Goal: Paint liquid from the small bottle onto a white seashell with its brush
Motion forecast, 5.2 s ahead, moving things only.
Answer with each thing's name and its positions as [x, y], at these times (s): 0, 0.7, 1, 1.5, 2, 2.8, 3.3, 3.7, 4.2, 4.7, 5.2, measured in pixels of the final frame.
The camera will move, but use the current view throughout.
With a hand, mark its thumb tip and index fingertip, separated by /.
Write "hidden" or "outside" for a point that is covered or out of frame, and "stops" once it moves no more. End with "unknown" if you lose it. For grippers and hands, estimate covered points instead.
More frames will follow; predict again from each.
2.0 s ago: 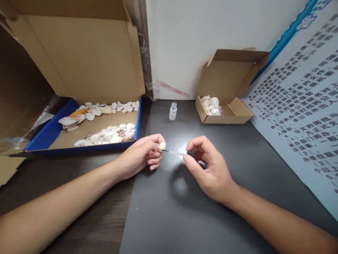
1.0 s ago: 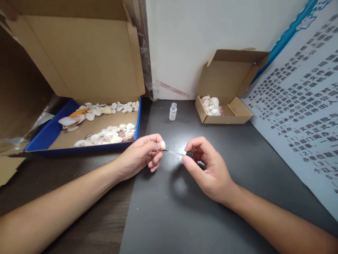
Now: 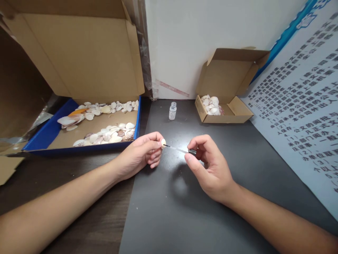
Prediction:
right hand: [185, 156]/[190, 151] [187, 156]/[191, 151] [185, 157]/[190, 151] [185, 157]/[190, 152] [185, 158]/[190, 154] [185, 159]/[190, 155] stops

